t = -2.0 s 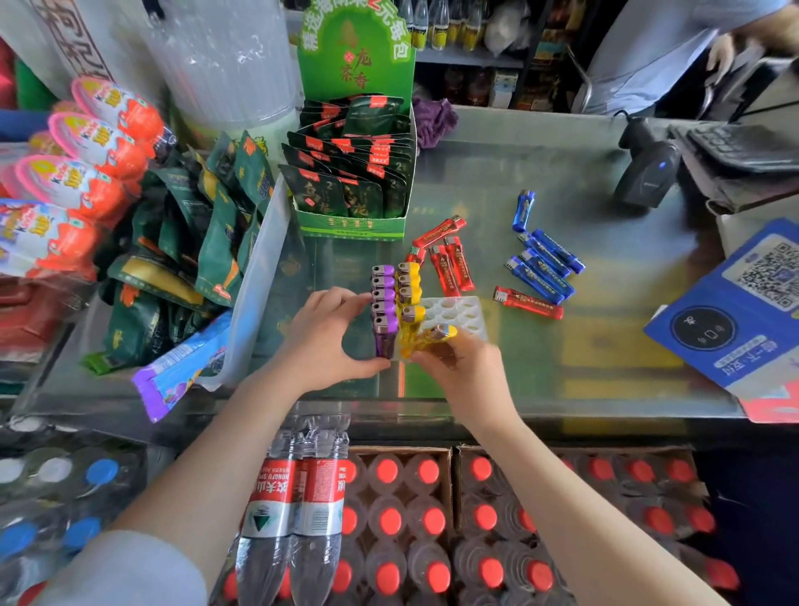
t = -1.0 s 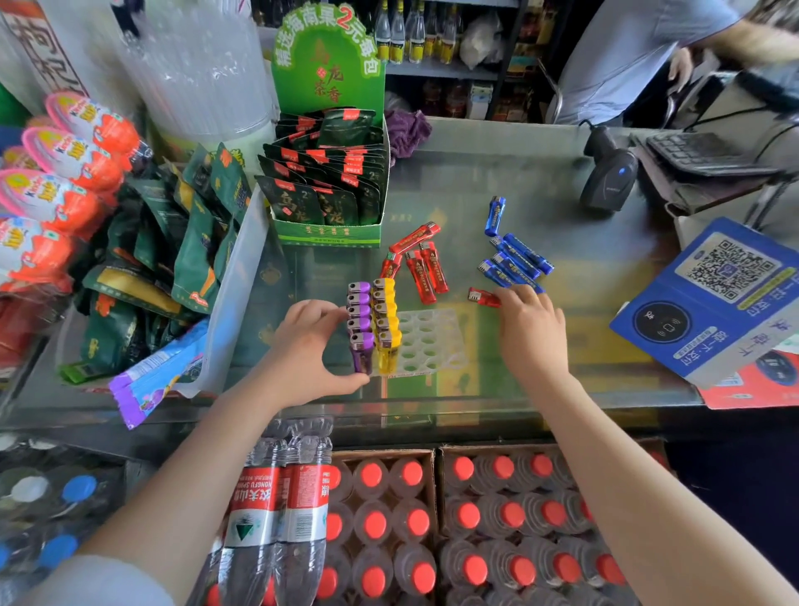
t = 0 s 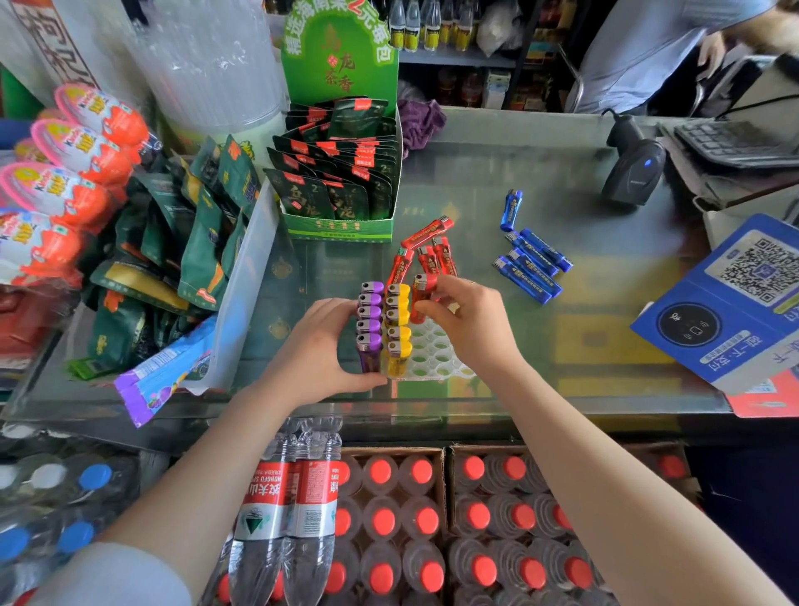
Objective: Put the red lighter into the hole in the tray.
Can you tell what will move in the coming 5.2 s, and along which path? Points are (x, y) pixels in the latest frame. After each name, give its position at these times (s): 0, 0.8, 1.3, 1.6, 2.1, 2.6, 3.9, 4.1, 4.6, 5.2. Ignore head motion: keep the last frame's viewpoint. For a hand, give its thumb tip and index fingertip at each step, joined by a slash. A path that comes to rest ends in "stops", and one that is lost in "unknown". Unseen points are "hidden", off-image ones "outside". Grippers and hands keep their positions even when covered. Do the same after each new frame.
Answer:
red lighter: (422, 297) (413, 280) stops
red lighter: (446, 257) (446, 257) (446, 254) (463, 252) (426, 302) (426, 307) (416, 303) (406, 288) stops
red lighter: (429, 261) (429, 261) (429, 261) (429, 261) (429, 261) (429, 261) (429, 261) (429, 261) (446, 260) (431, 315)
right hand: (419, 300)/(420, 301) (477, 283)/(460, 254) (457, 272)/(458, 272) (452, 272)/(456, 268) (418, 323)/(425, 315) (424, 323)/(427, 321) (419, 325)/(425, 318) (455, 282)/(447, 278) (442, 274)/(448, 269) (416, 327)/(423, 324)

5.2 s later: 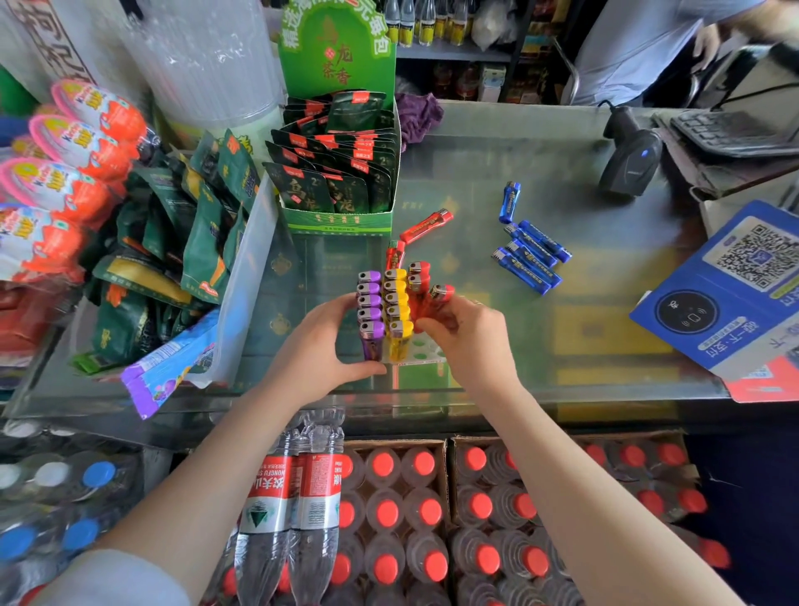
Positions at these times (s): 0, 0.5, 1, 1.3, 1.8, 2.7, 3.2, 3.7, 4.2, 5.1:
white plastic lighter tray: (419, 344) (417, 344) (427, 329) (427, 327) (428, 326) (421, 333) (407, 337) (396, 341) (409, 331) (419, 328)
red lighter: (433, 304) (421, 307) (405, 289) stops
red lighter: (426, 226) (426, 226) (426, 223) (437, 223) (449, 244) (424, 318) (433, 313) stops
red lighter: (395, 256) (395, 256) (395, 256) (395, 256) (395, 256) (395, 256) (395, 256) (395, 257) (459, 273) (435, 316)
left hand: (392, 368)/(372, 295) (391, 368)/(371, 296) (381, 360)/(364, 290) (381, 361)/(364, 289) (386, 361)/(365, 288) (391, 364)/(369, 295) (358, 374)/(340, 304) (350, 376)/(333, 304) (370, 364)/(350, 296) (400, 350)/(379, 289)
right hand: (417, 319)/(424, 316) (414, 318)/(427, 315) (425, 230)/(416, 213) (423, 231)/(431, 247) (445, 260)/(446, 254) (421, 329)/(423, 319) (449, 317)/(429, 307) (395, 273)/(406, 279) (439, 289)/(443, 284) (420, 333)/(437, 328)

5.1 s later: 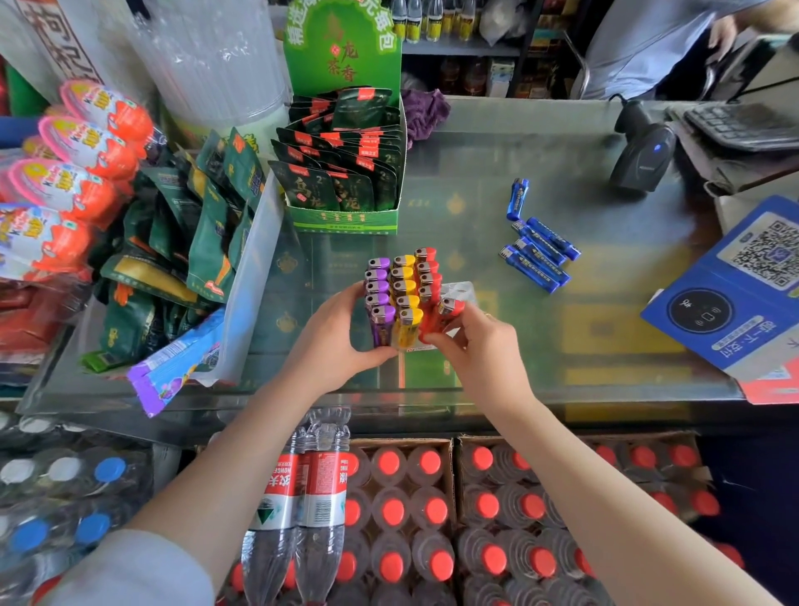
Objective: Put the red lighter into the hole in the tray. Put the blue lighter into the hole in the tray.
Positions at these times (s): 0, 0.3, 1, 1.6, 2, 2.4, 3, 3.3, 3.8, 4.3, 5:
white plastic lighter tray: (424, 327) (426, 327) (446, 308) (454, 320) (454, 338) (452, 341) (449, 335) (448, 327) (456, 302) (461, 297) (458, 326)
blue lighter: (529, 269) (529, 269) (529, 269) (512, 269) (488, 272) (465, 278) (467, 281) (469, 275) (475, 252) stops
blue lighter: (517, 199) (517, 199) (517, 199) (517, 199) (517, 199) (517, 199) (517, 199) (517, 199) (517, 199) (497, 183) (483, 270)
left hand: (406, 349)/(384, 288) (403, 348)/(386, 287) (416, 332)/(393, 270) (410, 349)/(394, 282) (409, 367)/(388, 291) (409, 368)/(389, 293) (405, 356)/(387, 287) (412, 344)/(394, 271) (435, 334)/(411, 269) (430, 329)/(415, 263) (428, 350)/(409, 286)
right hand: (425, 332)/(443, 327) (425, 329)/(452, 321) (487, 297)/(487, 291) (521, 282)/(527, 280) (468, 289)/(474, 282) (457, 297)/(459, 287) (456, 308)/(459, 289) (467, 300)/(466, 290) (528, 205)/(516, 209) (506, 202)/(510, 207) (462, 302)/(470, 295)

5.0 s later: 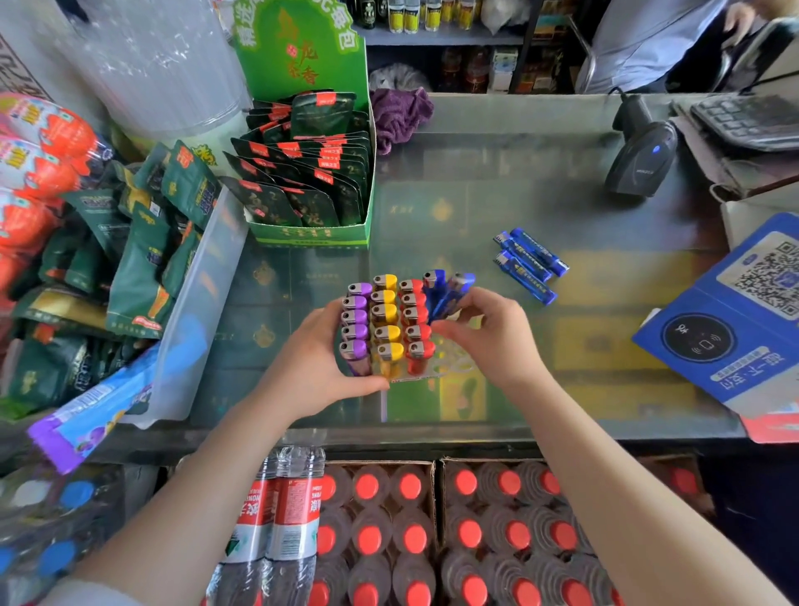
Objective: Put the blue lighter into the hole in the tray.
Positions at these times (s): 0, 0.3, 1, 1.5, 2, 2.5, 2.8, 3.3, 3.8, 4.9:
blue lighter: (452, 295) (456, 315) (437, 306) (441, 311) (443, 298) stops
blue lighter: (526, 277) (526, 277) (526, 277) (526, 277) (517, 271) (489, 284) (459, 322) (442, 319) (450, 316) (447, 309)
blue lighter: (523, 257) (523, 257) (523, 257) (523, 257) (523, 257) (523, 257) (523, 257) (523, 257) (523, 257) (507, 251)
left hand: (393, 382)/(375, 309) (391, 384)/(375, 310) (388, 383)/(367, 303) (391, 379)/(372, 303) (393, 372)/(375, 304) (384, 373)/(370, 303) (385, 372)/(374, 310) (383, 374)/(366, 306) (382, 372)/(366, 302) (385, 371)/(367, 294)
right hand: (433, 326)/(441, 319) (437, 327)/(440, 322) (433, 321)/(447, 316) (440, 330)/(449, 317) (548, 291)/(543, 278) (479, 296)/(485, 289) (446, 332)/(448, 327) (439, 325)/(458, 326) (442, 331)/(459, 328) (530, 265)/(527, 257)

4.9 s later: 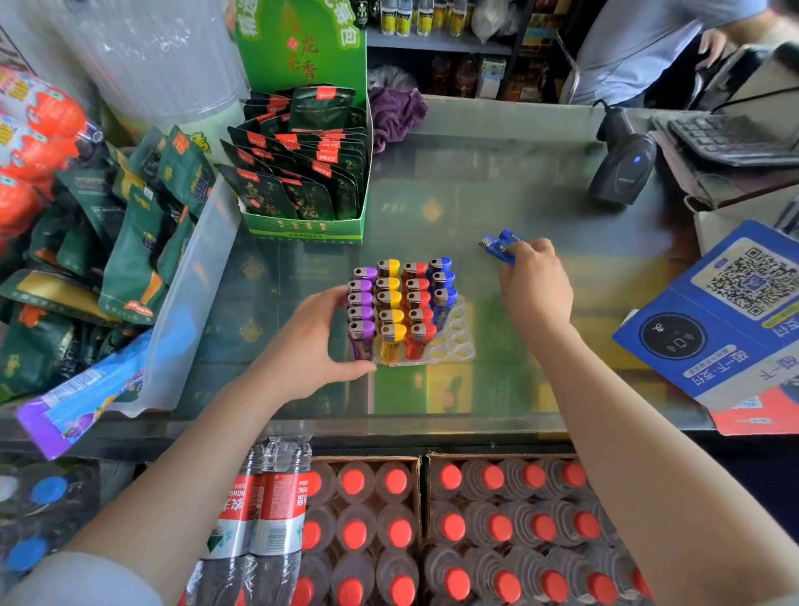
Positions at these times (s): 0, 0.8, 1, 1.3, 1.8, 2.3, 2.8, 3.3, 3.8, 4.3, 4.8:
blue lighter: (498, 250) (452, 328) (446, 331) (445, 333) (449, 343) stops
blue lighter: (512, 239) (512, 239) (512, 239) (512, 239) (512, 239) (491, 268) (494, 299) (481, 333) (452, 344) stops
left hand: (379, 363)/(362, 288) (379, 372)/(360, 296) (379, 372)/(360, 297) (379, 371)/(362, 293) (380, 371)/(361, 297) (376, 369)/(362, 300) (378, 369)/(367, 306) (379, 369)/(368, 309) (378, 370)/(367, 310) (379, 370)/(368, 313) (381, 371)/(370, 319)
right hand: (519, 265)/(515, 257) (442, 335)/(448, 332) (436, 337)/(451, 337) (436, 340)/(452, 338) (516, 276)/(512, 280) (502, 273)/(486, 258) (478, 296)/(511, 287) (461, 347)/(466, 336) (436, 357)/(445, 341) (437, 351)/(453, 340) (437, 345)/(459, 342)

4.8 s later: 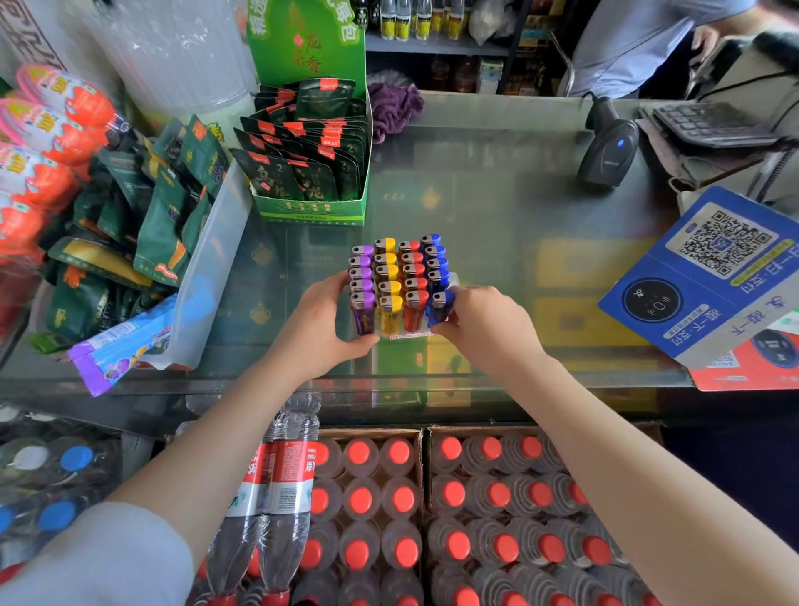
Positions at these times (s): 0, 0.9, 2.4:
white plastic lighter tray: (416, 314) (412, 314) (370, 292)
blue lighter: (441, 306) (436, 300) (398, 287)
left hand: (382, 335)/(371, 289) (382, 335)/(374, 295) (304, 321)/(289, 305)
right hand: (433, 311)/(454, 309) (428, 298)/(446, 287) (396, 303)/(414, 288)

